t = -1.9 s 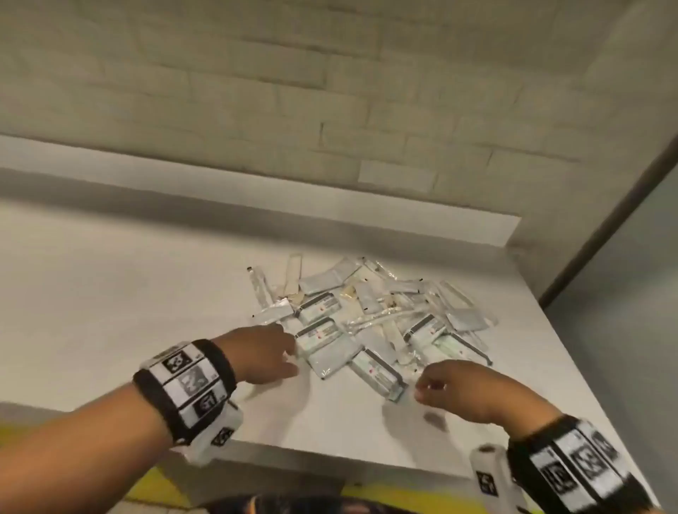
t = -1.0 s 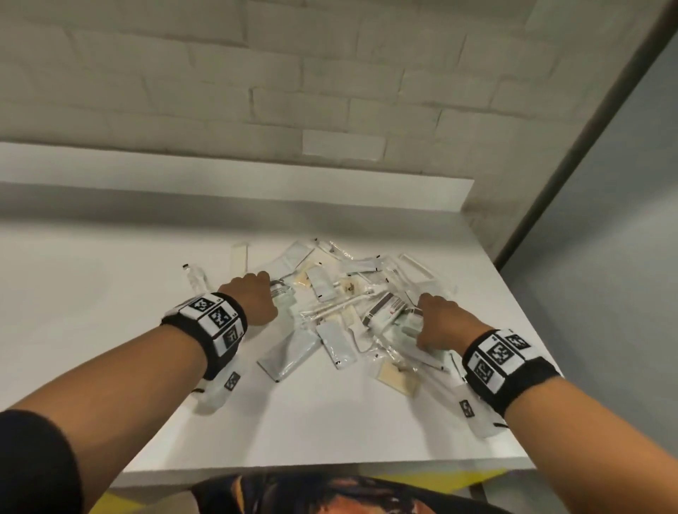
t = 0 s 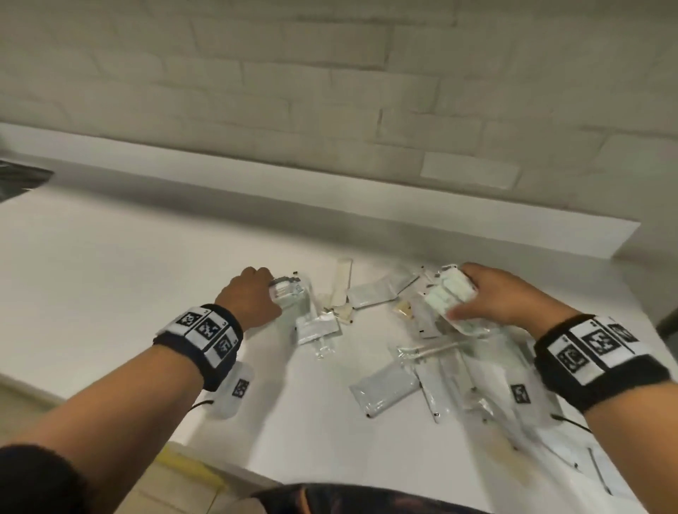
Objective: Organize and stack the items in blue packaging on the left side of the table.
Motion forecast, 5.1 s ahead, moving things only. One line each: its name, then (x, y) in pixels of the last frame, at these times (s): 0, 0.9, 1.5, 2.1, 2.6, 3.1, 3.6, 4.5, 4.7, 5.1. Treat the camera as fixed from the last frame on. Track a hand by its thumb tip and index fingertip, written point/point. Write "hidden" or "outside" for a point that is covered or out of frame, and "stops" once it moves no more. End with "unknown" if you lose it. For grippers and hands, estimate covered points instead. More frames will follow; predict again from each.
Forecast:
teal wipes pack: (287, 287) (269, 311) (257, 293) (258, 296) (256, 329) stops
teal wipes pack: (291, 301) (269, 322) (257, 320) (291, 310) (265, 307) stops
teal wipes pack: (457, 285) (327, 285) (336, 287) (336, 287) (336, 287) (324, 279) (279, 298) (284, 290) (289, 295) (289, 295)
teal wipes pack: (444, 299) (376, 299) (332, 299) hidden hidden hidden hidden (342, 286) (345, 273) (301, 264)
teal wipes pack: (435, 303) (371, 302) (333, 302) stops
left hand: (278, 308)/(270, 284) (260, 333)/(269, 300) (249, 287)/(254, 284) (248, 292)/(250, 289) (250, 316)/(245, 305) (255, 315)/(260, 298) (255, 316)/(256, 301) (278, 297)/(288, 279) (279, 293)/(292, 282) (271, 290)/(291, 292)
right hand: (446, 320)/(445, 285) (318, 310)/(337, 258) (268, 333)/(268, 317) (301, 326)/(304, 299) (279, 315)/(271, 300) (328, 292)/(329, 261) (268, 284)/(279, 285) (329, 322)/(348, 273) (340, 289)/(348, 264) (300, 252)/(304, 258)

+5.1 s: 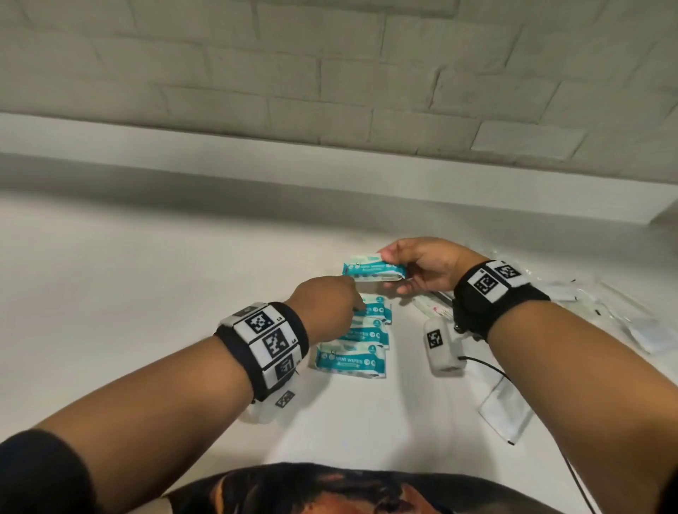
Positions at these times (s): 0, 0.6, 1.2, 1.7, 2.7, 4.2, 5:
teal wipes pack: (351, 359) (351, 359) (351, 359) (351, 359) (366, 362) (351, 243) (351, 243)
teal wipes pack: (359, 333) (359, 333) (359, 333) (359, 333) (376, 337) (354, 228) (354, 228)
teal wipes pack: (370, 309) (375, 310) (375, 310) (375, 310) (379, 310) (357, 214) (357, 214)
teal wipes pack: (374, 269) (380, 288) (379, 288) (379, 288) (355, 286) (358, 196) (358, 198)
teal wipes pack: (432, 306) (430, 303) (433, 308) (389, 253) (358, 263) (360, 179) (360, 183)
left hand: (350, 307)/(368, 304) (371, 299)/(378, 279) (363, 300)/(373, 289) (368, 302)/(370, 290) (365, 374)/(384, 298) (360, 157)/(355, 190) (328, 168)/(331, 197)
right hand: (378, 257)/(377, 262) (432, 327)/(435, 287) (446, 287)/(436, 291) (397, 268)/(387, 247) (369, 284)/(362, 263) (392, 185)/(385, 187) (385, 183)/(384, 209)

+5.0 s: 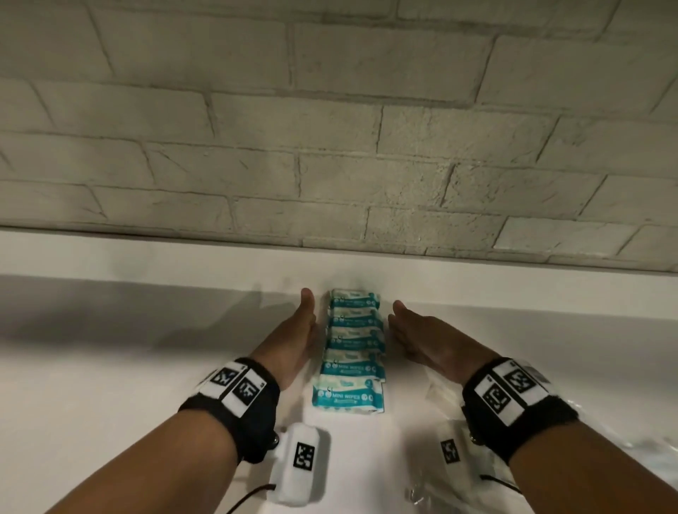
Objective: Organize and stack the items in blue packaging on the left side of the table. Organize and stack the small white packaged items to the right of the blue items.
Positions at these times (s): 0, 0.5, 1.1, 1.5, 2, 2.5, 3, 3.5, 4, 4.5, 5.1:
teal wipes pack: (347, 393) (347, 393) (355, 400) (356, 394) (357, 396) (357, 396) (369, 395) (356, 397) stops
teal wipes pack: (352, 365) (352, 365) (357, 371) (358, 367) (358, 367) (358, 364) (373, 368) (357, 367) stops
teal wipes pack: (355, 339) (355, 339) (355, 339) (356, 339) (355, 339) (355, 340) (371, 345) (358, 342) stops
long clear plastic packet: outside outside outside outside outside outside outside outside outside (400, 505) (400, 505)
left hand: (313, 289)/(319, 314) (299, 310)/(318, 331) (308, 326)/(337, 342) (313, 322)/(351, 340) (320, 297)/(354, 325) (341, 282)/(355, 310) (359, 408)/(374, 338) outside/(492, 476) outside outside outside
right hand: (391, 303)/(389, 326) (392, 326)/(397, 349) (377, 444)/(379, 355) (389, 400)/(381, 362) (378, 345)/(370, 326) (384, 322)/(376, 294) (358, 329)/(353, 307) (530, 450)/(511, 419) outside outside outside

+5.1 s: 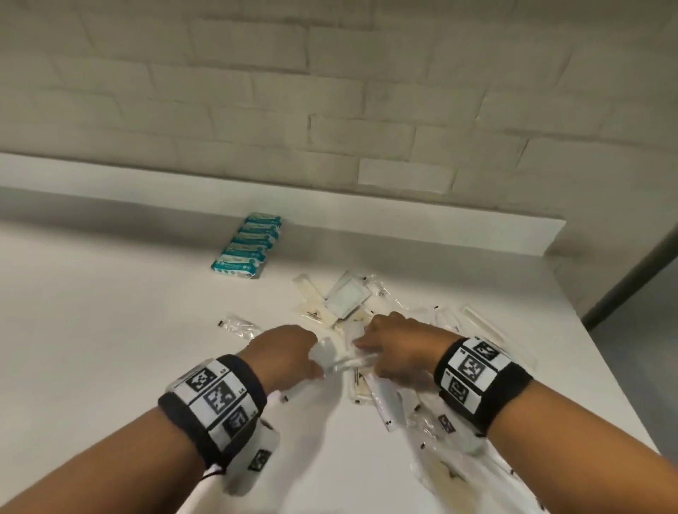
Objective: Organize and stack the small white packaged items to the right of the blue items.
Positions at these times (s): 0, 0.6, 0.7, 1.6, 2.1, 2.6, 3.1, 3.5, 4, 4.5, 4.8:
bunch of white sachets: (318, 358) (349, 306) (324, 296) (287, 316) (411, 362) (450, 375) (511, 362) (514, 333) (371, 307) (293, 270) (291, 260)
left hand: (322, 366)/(311, 352) (337, 317)/(339, 309) (318, 318)/(318, 297) (282, 328)/(271, 328) (410, 388)/(402, 369) (443, 381)/(430, 376) (503, 382)/(483, 344) (500, 329)/(502, 327) (408, 323)/(407, 299) (295, 249)/(329, 252) (311, 277)/(321, 261)
right hand: (377, 364)/(357, 347) (362, 278)/(345, 270) (353, 288)/(335, 285) (385, 274)/(389, 274) (499, 379)/(514, 369) (589, 509)/(554, 451) (557, 483)/(550, 433) (522, 338)/(532, 315) (385, 293)/(408, 295) (346, 275)/(325, 283) (353, 245)/(358, 226)

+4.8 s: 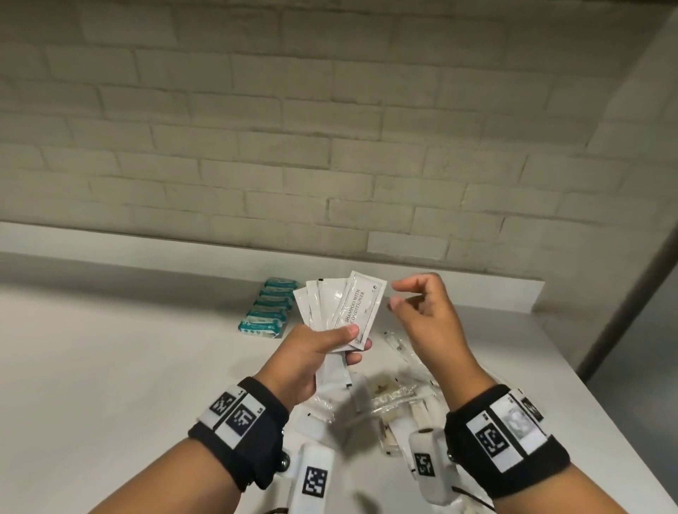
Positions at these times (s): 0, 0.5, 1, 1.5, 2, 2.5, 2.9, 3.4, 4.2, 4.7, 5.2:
bunch of white sachets: (341, 315) (332, 320) (322, 319) (319, 302) (339, 300) (333, 336) (344, 327) (294, 323) (344, 312) (340, 328) (337, 335)
left hand: (356, 328)/(362, 315) (353, 325)/(357, 319) (334, 296)/(352, 311) (335, 298)/(334, 290) (351, 301)/(357, 295) (336, 316)/(355, 319) (346, 319)/(352, 315) (315, 305)/(316, 304) (349, 317)/(347, 304) (312, 281)/(350, 291) (303, 279)/(340, 284)
right hand: (389, 302)/(393, 287) (348, 355)/(372, 338) (378, 300)/(380, 287) (377, 304)/(373, 293) (367, 281)/(369, 273) (386, 287)/(393, 280) (358, 316)/(364, 294) (373, 331)/(356, 314) (359, 292)/(358, 285) (335, 344)/(330, 328) (338, 354)/(335, 342)

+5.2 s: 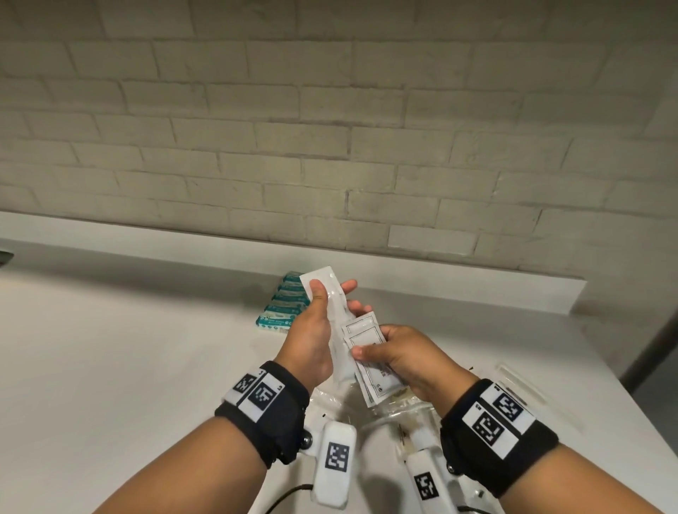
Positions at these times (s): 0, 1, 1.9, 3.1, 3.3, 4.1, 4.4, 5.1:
bunch of white sachets: (352, 337) (370, 307) (413, 317) (366, 325) (359, 323) (361, 329) (364, 328) (372, 330)
left hand: (317, 278)/(357, 283) (367, 314)/(365, 297) (347, 308)/(357, 309) (373, 301)/(396, 306) (367, 302)/(387, 309) (373, 297)/(393, 310) (390, 315)/(401, 313) (385, 326)/(399, 323)
right hand: (353, 357)/(350, 344) (394, 284)/(391, 277) (400, 315)/(402, 298) (361, 308)/(359, 297) (360, 331)/(349, 300) (354, 378)/(360, 258) (351, 390)/(370, 252) (361, 376)/(366, 253)

